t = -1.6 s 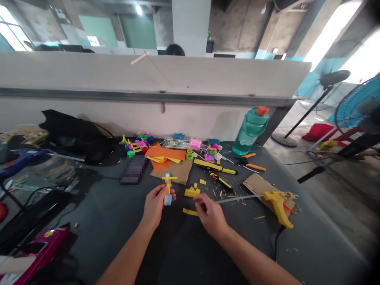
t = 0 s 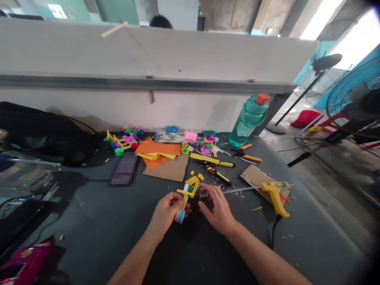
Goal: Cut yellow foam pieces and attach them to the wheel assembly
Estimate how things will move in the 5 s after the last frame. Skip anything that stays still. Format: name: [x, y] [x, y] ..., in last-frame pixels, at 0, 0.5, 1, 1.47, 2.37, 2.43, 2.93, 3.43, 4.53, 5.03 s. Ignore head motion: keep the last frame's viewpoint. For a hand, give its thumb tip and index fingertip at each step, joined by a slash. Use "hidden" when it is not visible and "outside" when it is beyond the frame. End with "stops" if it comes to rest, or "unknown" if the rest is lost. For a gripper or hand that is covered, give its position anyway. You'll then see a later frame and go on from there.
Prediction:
stick wheel assembly with blue end: [183, 204] [188, 216] [190, 216] [192, 204] [185, 192] [185, 192] [183, 189] [182, 190] [187, 195] [189, 198]
yellow hot glue gun: [274, 196] [274, 196] [274, 196] [274, 196] [274, 196] [274, 195] [272, 192] hidden [210, 208] [209, 208]
long thin yellow foam strip: [185, 200] [190, 213] [191, 209] [175, 193] hidden hidden hidden hidden [169, 194] [169, 194]
left hand: [186, 198]/[182, 201] [193, 208]/[190, 208] [195, 210]/[190, 212] [168, 196]/[168, 198] [181, 202]/[180, 194] [181, 201]/[179, 193] [179, 199]/[178, 195] [179, 199]/[177, 198] [184, 207]/[182, 202] [189, 212]/[186, 206]
right hand: [203, 202]/[200, 186] [197, 210]/[192, 200] [194, 208]/[191, 207] [199, 201]/[197, 200] [236, 186]/[237, 177] [250, 186]/[254, 181] [268, 197]/[279, 196] unknown

